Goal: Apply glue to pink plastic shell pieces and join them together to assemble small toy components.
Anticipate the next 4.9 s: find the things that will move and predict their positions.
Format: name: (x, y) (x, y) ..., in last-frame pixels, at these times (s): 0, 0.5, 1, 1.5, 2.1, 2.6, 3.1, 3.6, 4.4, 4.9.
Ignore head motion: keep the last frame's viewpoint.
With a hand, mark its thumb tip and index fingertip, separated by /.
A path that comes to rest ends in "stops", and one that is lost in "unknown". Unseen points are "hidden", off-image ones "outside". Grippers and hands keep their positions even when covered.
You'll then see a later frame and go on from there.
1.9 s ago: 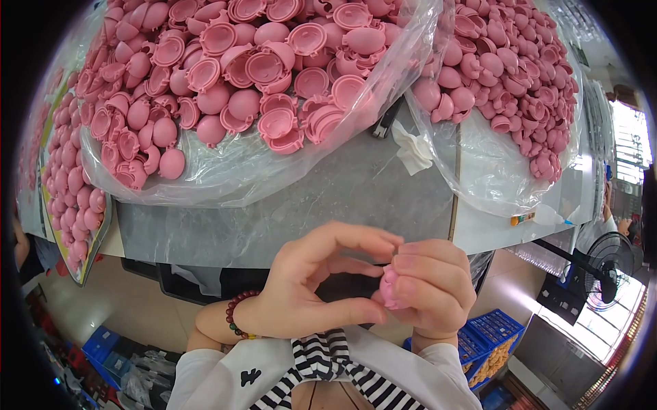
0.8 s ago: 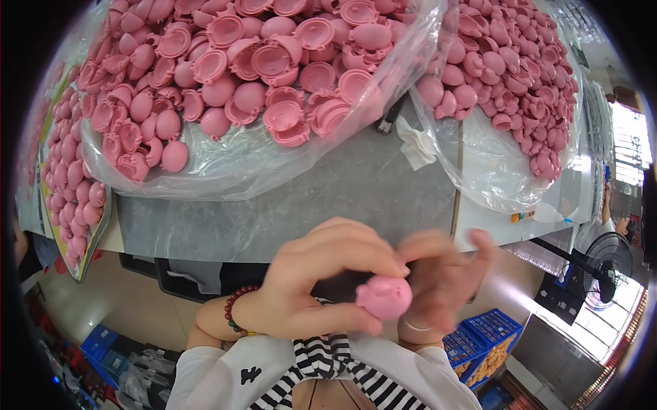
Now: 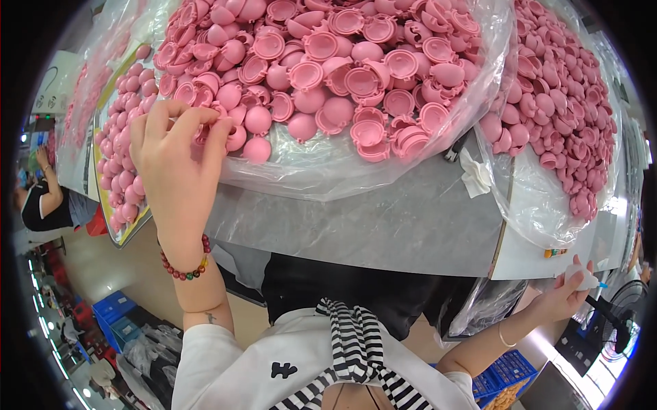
glue bottle with blue nozzle: (581, 279) (503, 293) (484, 345) (487, 345) (492, 336) (551, 308) (582, 251) stops
pink shell half with rim: (219, 125) (395, 294) (423, 279) (422, 280) (418, 282) (427, 276) (422, 285) (428, 298) (429, 287) (424, 284)
domed pink shell half: hidden hidden hidden hidden hidden hidden hidden (552, 198) (439, 286) (430, 282)
left hand: (224, 124)/(208, 118) (416, 321)/(431, 298) (399, 302)/(431, 256) (399, 302)/(428, 256) (395, 307)/(423, 259) (412, 287)/(420, 239) (405, 312)/(425, 265) (409, 324)/(429, 278) (418, 299)/(435, 262) (428, 315)/(440, 264)
right hand: (583, 270)/(588, 263) (513, 317)/(516, 247) (461, 397)/(478, 314) (464, 396)/(483, 310) (474, 385)/(493, 297) (545, 331)/(570, 296) (587, 253)/(596, 263) (547, 204)/(559, 192) (431, 294)/(453, 269) (424, 296)/(440, 291)

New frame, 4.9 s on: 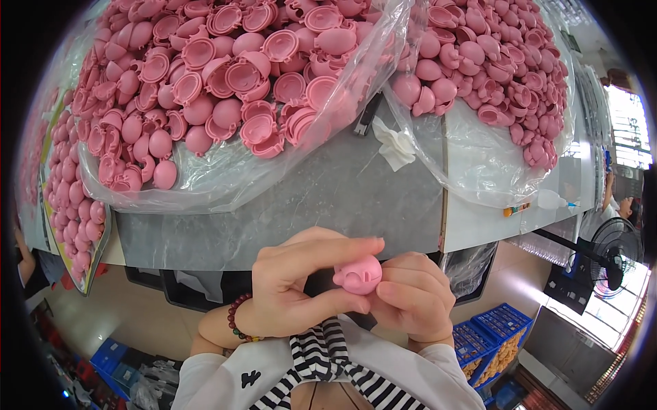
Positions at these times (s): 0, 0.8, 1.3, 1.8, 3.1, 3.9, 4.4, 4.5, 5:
glue bottle with blue nozzle: (550, 200) (550, 200) (567, 217) (538, 247) (442, 342) (444, 340) (449, 329) (445, 330) (551, 222)
pink shell half with rim: (355, 277) (317, 294) (152, 301) hidden hidden hidden hidden hidden hidden
domed pink shell half: (361, 273) (319, 290) (155, 297) hidden hidden hidden hidden hidden hidden
pink shell half with rim: hidden hidden hidden (110, 171) (346, 277) (352, 282) (344, 279) (340, 273) (336, 270)
left hand: (367, 310)/(367, 253) (262, 322)/(351, 252) (174, 343)/(154, 274) (111, 160)/(102, 165) (335, 306)/(334, 251) (341, 312)/(341, 256) (344, 308)/(338, 262) (344, 302)/(328, 257) (317, 298)/(325, 231)
right hand: (363, 288)/(372, 282) (559, 223)/(570, 235) (564, 214)/(559, 208) (534, 245)/(541, 225) (436, 398)/(434, 311) (431, 399)/(433, 298) (441, 389)/(444, 285) (435, 385)/(435, 287) (552, 221)/(564, 220)

